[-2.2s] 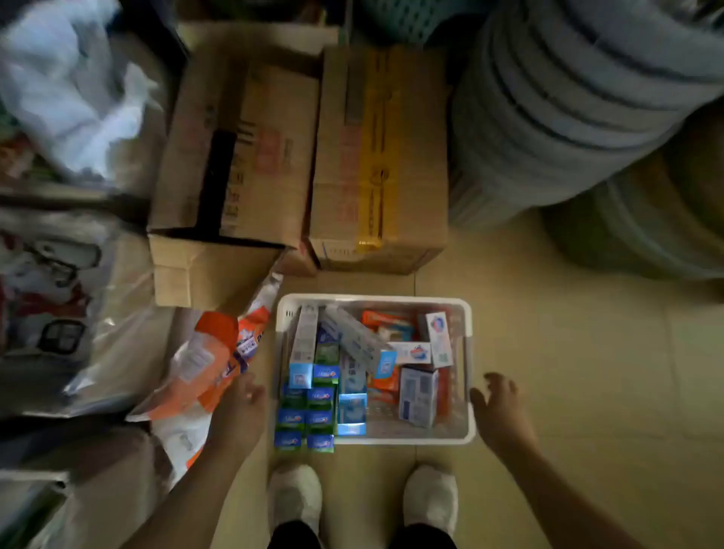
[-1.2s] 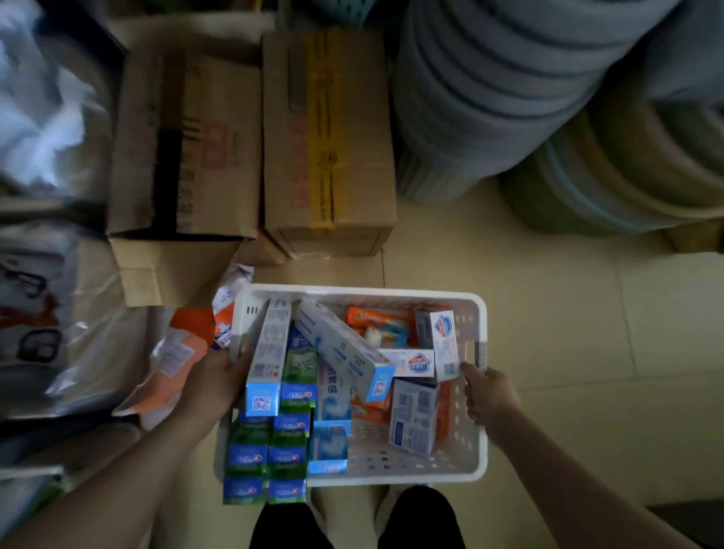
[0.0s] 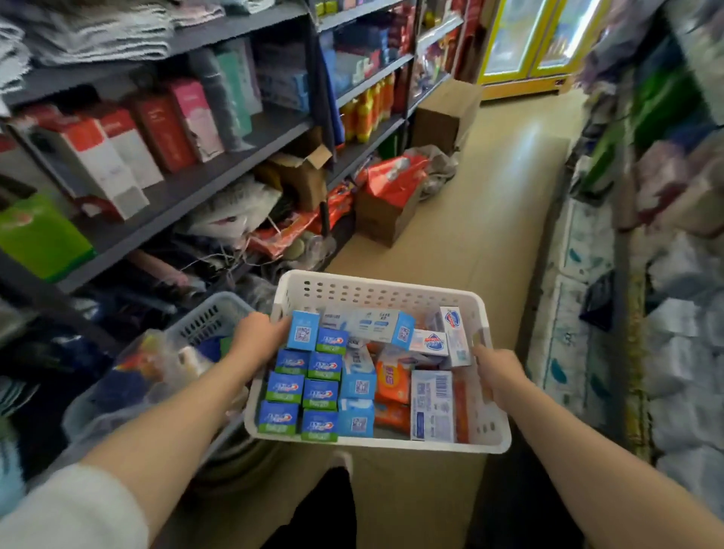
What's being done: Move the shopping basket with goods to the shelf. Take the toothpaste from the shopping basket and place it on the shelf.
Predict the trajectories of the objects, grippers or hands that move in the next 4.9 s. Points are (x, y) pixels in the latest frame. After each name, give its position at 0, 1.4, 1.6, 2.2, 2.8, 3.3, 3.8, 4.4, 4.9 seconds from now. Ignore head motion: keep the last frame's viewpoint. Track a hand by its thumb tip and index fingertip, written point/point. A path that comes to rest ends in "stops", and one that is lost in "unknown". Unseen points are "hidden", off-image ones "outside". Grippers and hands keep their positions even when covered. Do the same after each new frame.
white plastic shopping basket: (379, 362) (514, 90) (516, 82) (501, 55) (471, 63) (461, 77) stops
white and blue toothpaste box: (303, 328) (303, 328) (303, 328) (303, 328) (303, 328) (303, 328) (453, 60) (458, 48) (475, 27)
white and blue toothpaste box: (371, 325) (371, 325) (371, 325) (371, 325) (371, 325) (371, 325) (453, 64) (467, 47) (461, 31)
left hand: (293, 313)/(282, 337) (481, 69)/(473, 80) (486, 62)/(481, 73) (476, 41)/(475, 45) (456, 57)/(454, 65) (445, 68)/(444, 76) (453, 56)/(451, 64) (457, 46)/(460, 51) (479, 27)/(480, 29)
right hand: (473, 347)/(469, 361) (554, 83)/(552, 90) (552, 75)/(550, 81) (523, 47)/(527, 49) (480, 54)/(481, 52) (462, 66)/(461, 69) (455, 61)/(455, 64) (473, 44)/(468, 50) (465, 30)/(461, 36)

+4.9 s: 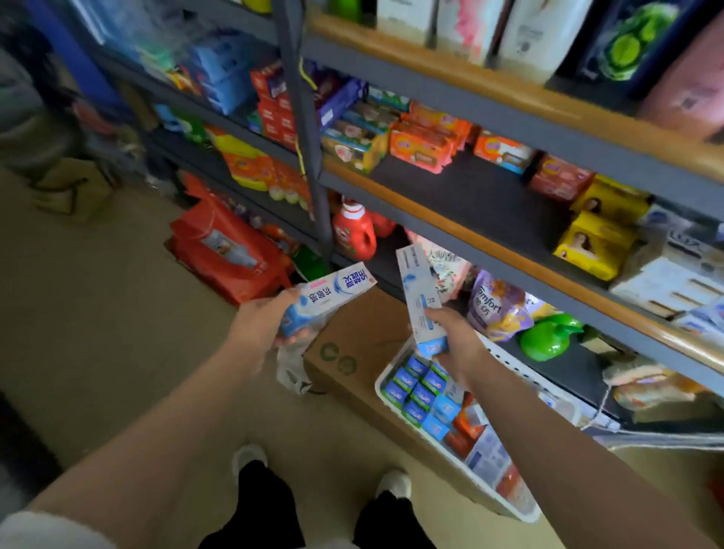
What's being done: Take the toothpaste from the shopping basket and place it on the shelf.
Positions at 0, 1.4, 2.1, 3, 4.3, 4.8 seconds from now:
white and blue toothpaste box: (326, 298) (63, 18) (132, 37) (138, 36) (150, 42) (142, 35)
white and blue toothpaste box: (421, 300) (104, 32) (122, 21) (143, 34) (153, 39) (151, 37)
left hand: (300, 297)/(304, 310) (35, 20)/(39, 20) (108, 58)/(120, 38) (126, 51)/(125, 38) (130, 57)/(134, 37) (130, 64)/(126, 40)
right hand: (420, 312)/(415, 311) (101, 42)/(111, 36) (113, 35)/(129, 27) (140, 67)/(145, 40) (146, 69)/(150, 47) (160, 68)/(185, 53)

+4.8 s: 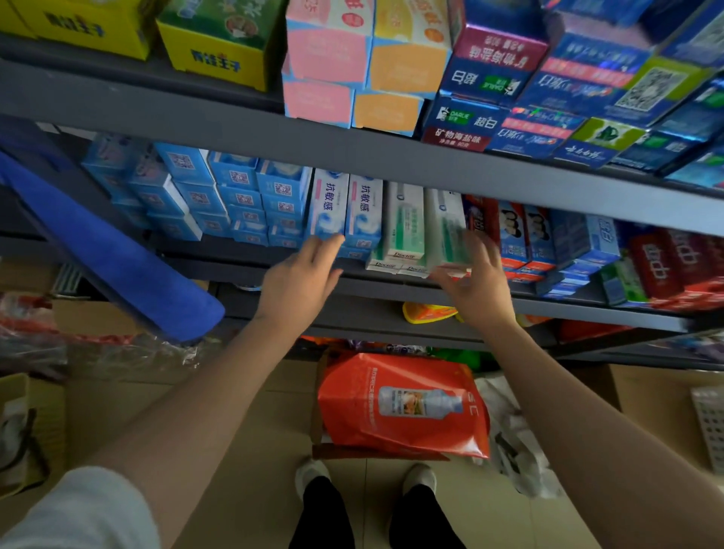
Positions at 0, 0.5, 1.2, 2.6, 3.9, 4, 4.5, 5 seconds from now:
left hand: (333, 273)/(332, 237) (362, 264)/(363, 242) (442, 368)/(439, 352) outside outside outside outside outside
right hand: (432, 268)/(466, 226) (425, 259)/(431, 217) (505, 344)/(504, 323) outside outside outside outside outside

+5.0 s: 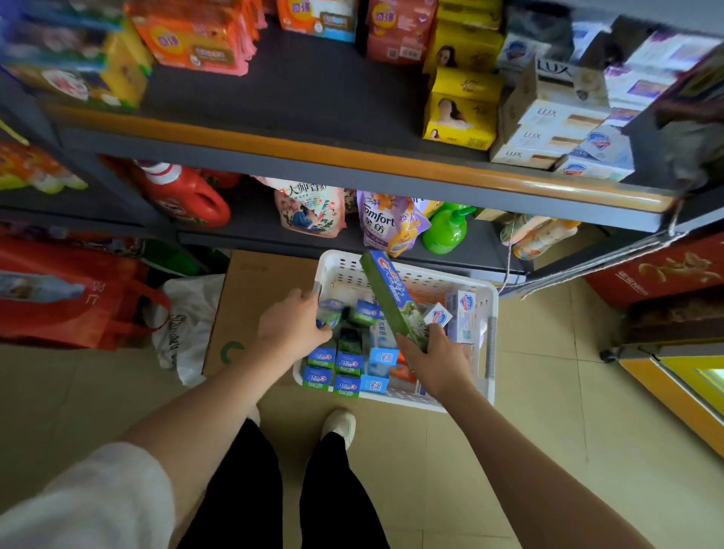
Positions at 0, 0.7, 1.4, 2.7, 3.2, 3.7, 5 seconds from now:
green and blue Crest toothpaste box: (394, 298) outside outside outside outside outside hidden
green and blue Crest toothpaste box: (328, 314) outside outside outside outside outside hidden
left hand: (326, 323)/(309, 304) outside outside outside outside outside (107, 418)/(130, 394)
right hand: (400, 333)/(419, 342) outside/(14, 296) outside outside outside outside (211, 529)/(251, 495)

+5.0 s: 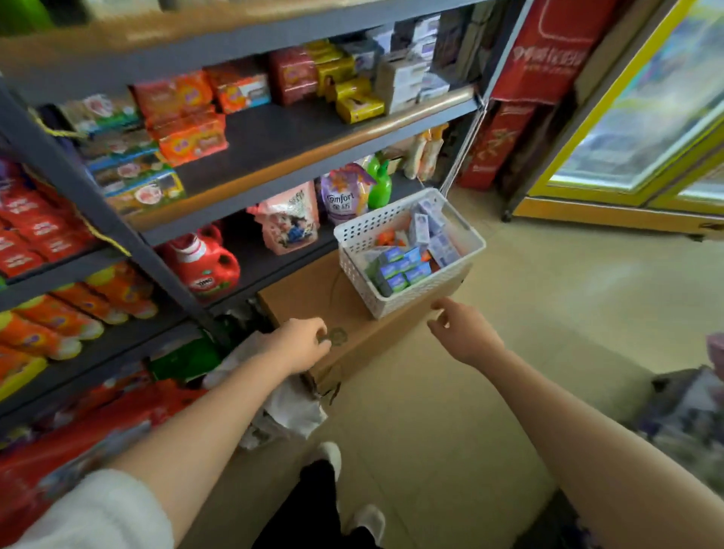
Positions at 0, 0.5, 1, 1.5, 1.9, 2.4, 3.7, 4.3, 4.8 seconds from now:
green and blue Crest toothpaste box: (390, 256) (390, 256) (373, 254) (374, 253) (342, 238) (31, 435) outside outside outside
white and blue toothpaste box: hidden (398, 235) (395, 238) (389, 241) (383, 210) (173, 320) outside outside outside
left hand: (331, 339)/(325, 332) (389, 246)/(381, 235) (379, 260)/(360, 253) (372, 266)/(352, 261) (339, 254)/(315, 252) (33, 470)/outside outside outside outside
right hand: (433, 322)/(432, 306) (429, 253)/(430, 251) (410, 251)/(411, 247) (391, 258)/(403, 254) (399, 227)/(402, 226) (203, 326)/(213, 317) outside outside outside

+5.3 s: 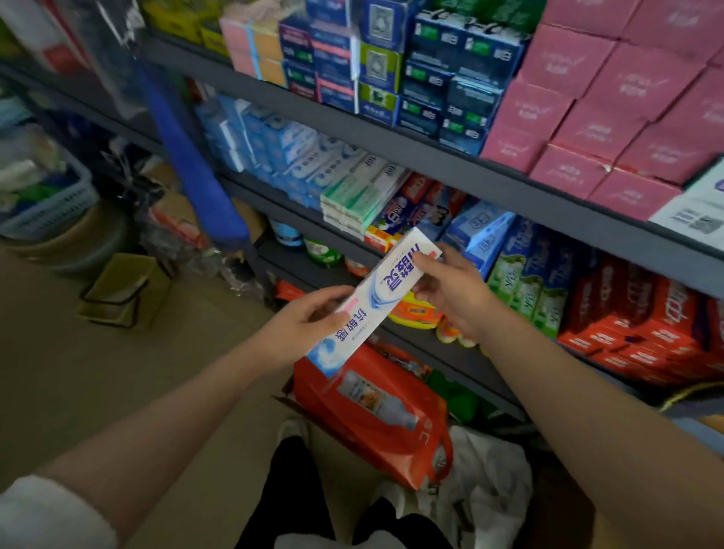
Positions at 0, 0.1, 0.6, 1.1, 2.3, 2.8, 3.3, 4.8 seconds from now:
white and blue toothpaste box: (374, 301) (352, 272) (269, 157) (277, 146) (282, 144) (302, 147) hidden hidden
left hand: (346, 317)/(354, 291) (332, 309)/(327, 279) (270, 203)/(252, 188) (294, 181)/(273, 170) (287, 181)/(291, 153) (407, 343)/(414, 337) outside outside
right hand: (410, 257)/(412, 253) (397, 234)/(396, 240) (330, 187)/(338, 187) (351, 223)/(343, 227) (348, 237)/(344, 240) (485, 372)/(476, 371) outside outside

